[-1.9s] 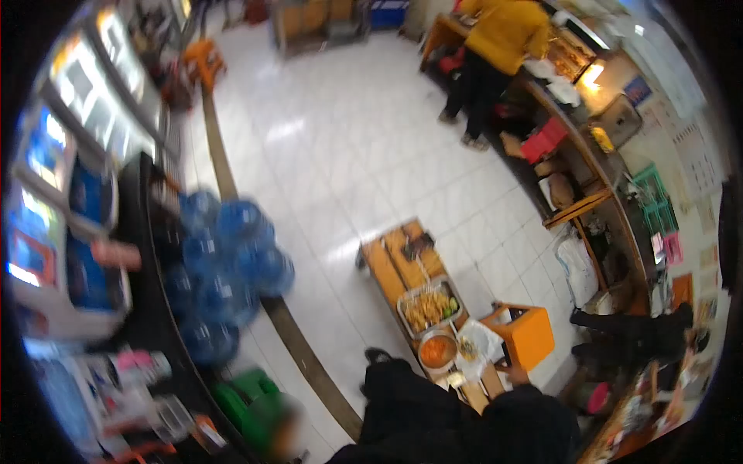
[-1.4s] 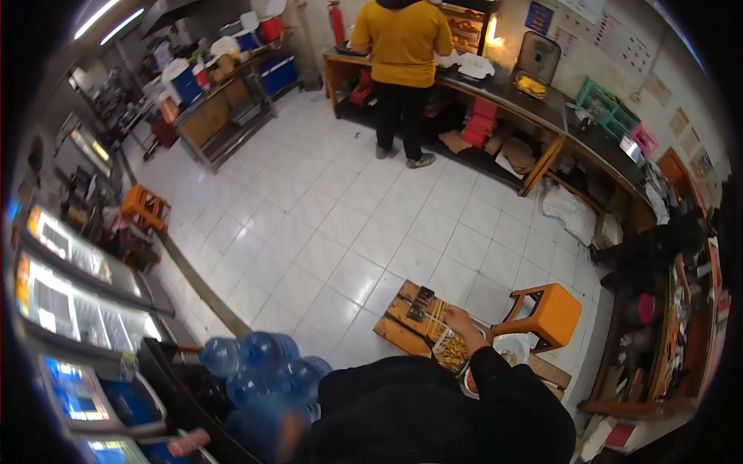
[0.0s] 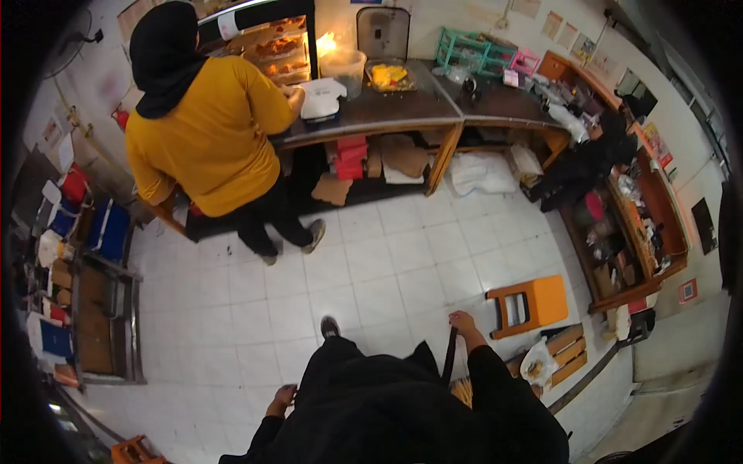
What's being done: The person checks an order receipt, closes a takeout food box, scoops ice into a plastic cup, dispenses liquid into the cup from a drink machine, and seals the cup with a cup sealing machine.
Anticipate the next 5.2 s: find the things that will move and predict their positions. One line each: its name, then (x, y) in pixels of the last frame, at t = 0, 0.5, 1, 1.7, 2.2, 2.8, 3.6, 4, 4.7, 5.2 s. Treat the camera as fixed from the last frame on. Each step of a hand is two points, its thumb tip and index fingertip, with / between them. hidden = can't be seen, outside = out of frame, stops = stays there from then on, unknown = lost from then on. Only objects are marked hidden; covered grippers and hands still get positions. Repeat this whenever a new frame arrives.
printed order receipt: hidden (226, 26) (226, 26) (226, 26) (226, 26) (226, 26) (226, 26) (267, 46) (341, 93) (365, 87)
orange-lidded takeout food box: (320, 101) (320, 101) (320, 101) (320, 101) (379, 70) (396, 75) stops
orange-lidded takeout food box: (288, 109) (288, 109) (288, 109) (293, 110) (352, 78) stops
left hand: (298, 385)/(298, 385) (299, 284)/(295, 285) (345, 192)/(345, 184) (312, 113)/(309, 115) (372, 85)/(370, 91) (322, 104)/(326, 111) (296, 100)/(302, 96) (301, 87)/(301, 91) (348, 32)/(343, 34) (357, 36)/(365, 43)
right hand: (449, 315)/(450, 316) (407, 288)/(409, 287) (453, 278)/(452, 279) (419, 129)/(418, 130) (416, 95)/(419, 98) (426, 99)/(424, 110) (438, 89)/(432, 96) (437, 76)/(434, 81) (368, 47)/(364, 44) (370, 42)/(365, 44)

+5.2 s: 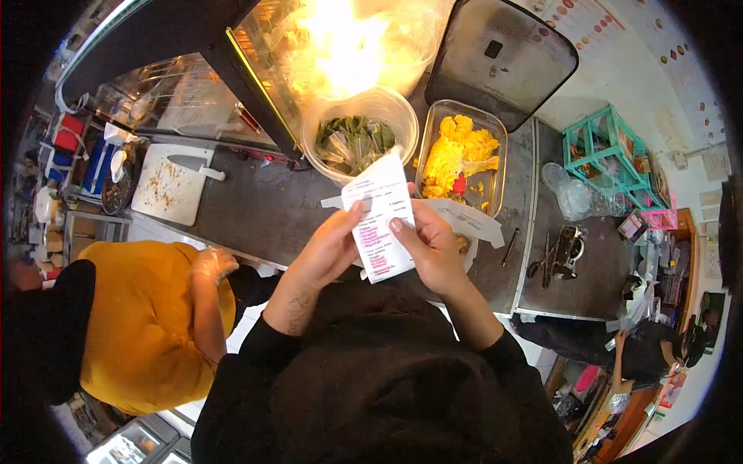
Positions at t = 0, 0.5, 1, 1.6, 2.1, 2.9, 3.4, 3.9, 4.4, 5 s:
printed order receipt: (381, 218) (354, 186) (314, 189) (275, 165) (276, 145) (280, 149) (279, 153) (278, 156) (282, 155) (283, 151)
left hand: (356, 192)/(393, 187) (300, 130)/(345, 106) (224, 132)/(241, 91) (162, 150)/(196, 113) (148, 126)/(179, 87) (148, 130)/(182, 90) (146, 137)/(180, 96) stops
right hand: (394, 223)/(383, 208) (379, 257)/(369, 258) (337, 258)/(328, 262) (329, 157)/(331, 149) (327, 150)/(346, 162) (326, 152)/(345, 162) (319, 155)/(343, 166) stops

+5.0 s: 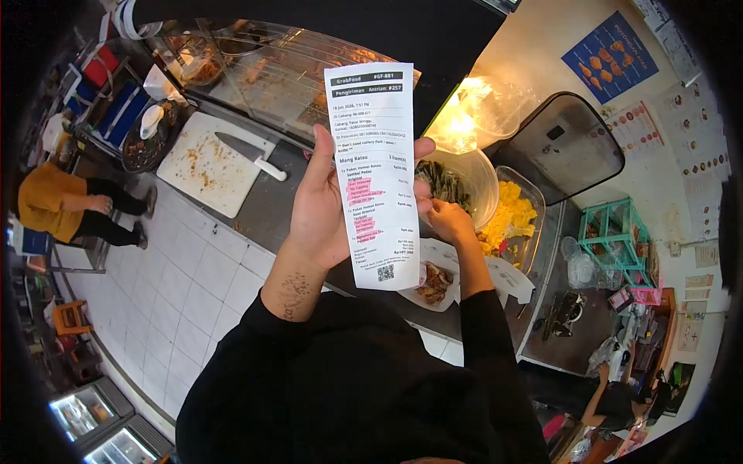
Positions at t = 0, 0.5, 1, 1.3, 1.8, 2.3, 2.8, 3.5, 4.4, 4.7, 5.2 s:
printed order receipt: (374, 177) (379, 179) (377, 176) (382, 182) (394, 205) (506, 259) (579, 318) (586, 290) (549, 319) (552, 324) (534, 339)
left hand: (315, 131)/(395, 113) (312, 133)/(400, 117) (306, 131)/(399, 116) (314, 132)/(402, 115) (323, 155)/(413, 137) (463, 221)/(528, 200) (573, 300)/(599, 283) (585, 264)/(602, 265) (552, 330)/(552, 291) (548, 336)/(559, 291) (530, 354)/(545, 304)
right hand: (421, 199)/(431, 211) (423, 199)/(431, 210) (422, 200)/(429, 211) (424, 198)/(432, 208) (434, 208)/(438, 215) (520, 255)/(526, 245) (492, 337)/(494, 326) (510, 347)/(511, 342) (621, 221)/(624, 216) (624, 220)/(624, 218) (647, 231)/(646, 230)

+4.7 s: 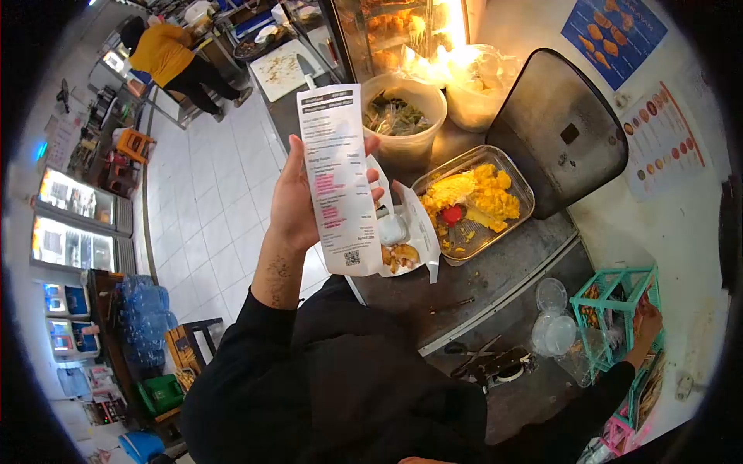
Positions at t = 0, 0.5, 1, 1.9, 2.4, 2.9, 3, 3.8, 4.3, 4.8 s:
printed order receipt: (340, 181) (304, 174) (283, 169) (380, 158) (468, 234) (374, 169) (349, 159) (283, 149) (400, 247) (427, 313)
black pen: (452, 305) (452, 305) (452, 305) (452, 305) (452, 305) (452, 305) (452, 305) (452, 305) (452, 305) (460, 363)
orange sauce packet: hidden (664, 323) (469, 296) hidden hidden hidden hidden hidden hidden hidden
left hand: (289, 139)/(353, 126) (258, 136)/(320, 120) (250, 137)/(290, 123) (357, 96)/(412, 124) (490, 194)/(532, 223) (373, 125)/(411, 134) (336, 107)/(378, 112) (267, 112)/(302, 113) (407, 186)/(444, 231) (441, 307)/(443, 306)
right hand: (647, 304)/(650, 305) (670, 326)/(670, 328) (485, 295)/(479, 293) (398, 245)/(406, 233) (608, 325)/(612, 322) (610, 314)/(611, 317) (616, 320)/(616, 318) (363, 174)/(373, 172) (436, 303)/(442, 312) (458, 350)/(458, 349)

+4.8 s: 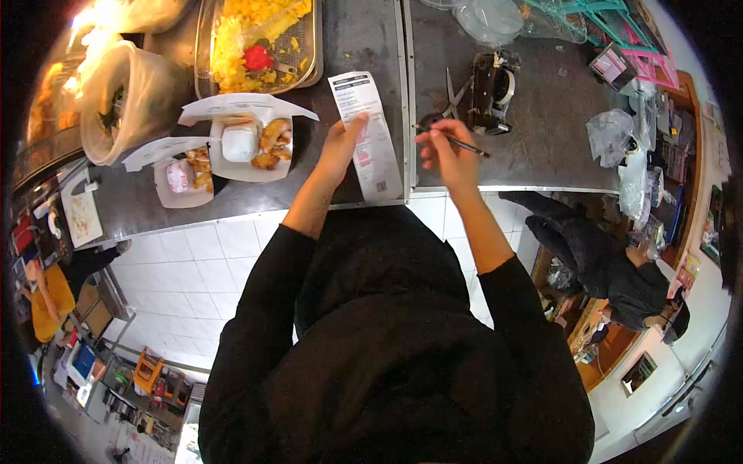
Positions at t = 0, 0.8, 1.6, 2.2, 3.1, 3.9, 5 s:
printed order receipt: (368, 137) (355, 116) (361, 128) stops
orange-lidded takeout food box: (253, 142) (253, 142) (253, 142) (253, 142) (258, 156) (269, 159) (275, 163)
black pen: (453, 140) (371, 142) (386, 155) (393, 147) (388, 111) stops
left hand: (366, 119)/(368, 116) (369, 203)/(366, 169) (369, 204)/(367, 169) (368, 203)/(366, 171) (221, 159)/(204, 129) (222, 155)/(230, 167) (263, 199)/(272, 164)
right hand: (434, 131)/(433, 130) (362, 137)/(362, 130) (369, 152)/(368, 145) (380, 142)/(375, 131) (314, 180)/(296, 167) (294, 143)/(316, 147) (290, 187)/(274, 177)

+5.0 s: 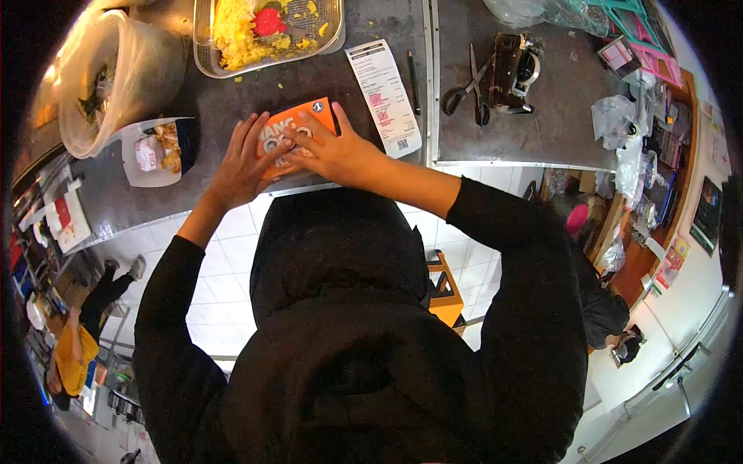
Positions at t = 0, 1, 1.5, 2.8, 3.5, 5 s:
orange-lidded takeout food box: (296, 137) (306, 126) (305, 123) outside outside outside
orange-lidded takeout food box: (157, 152) (157, 152) (157, 152) (157, 152) (196, 144) (222, 143)
left hand: (278, 177)/(292, 138) (303, 162)/(297, 95) (309, 157)/(295, 94) (207, 158)/(165, 146) (114, 149)/(111, 141) (204, 172)/(197, 136)
right hand: (313, 163)/(293, 152) (536, 90)/(518, 103) (517, 108)/(511, 109) outside (180, 132)/(179, 113) (236, 166)/(215, 134)

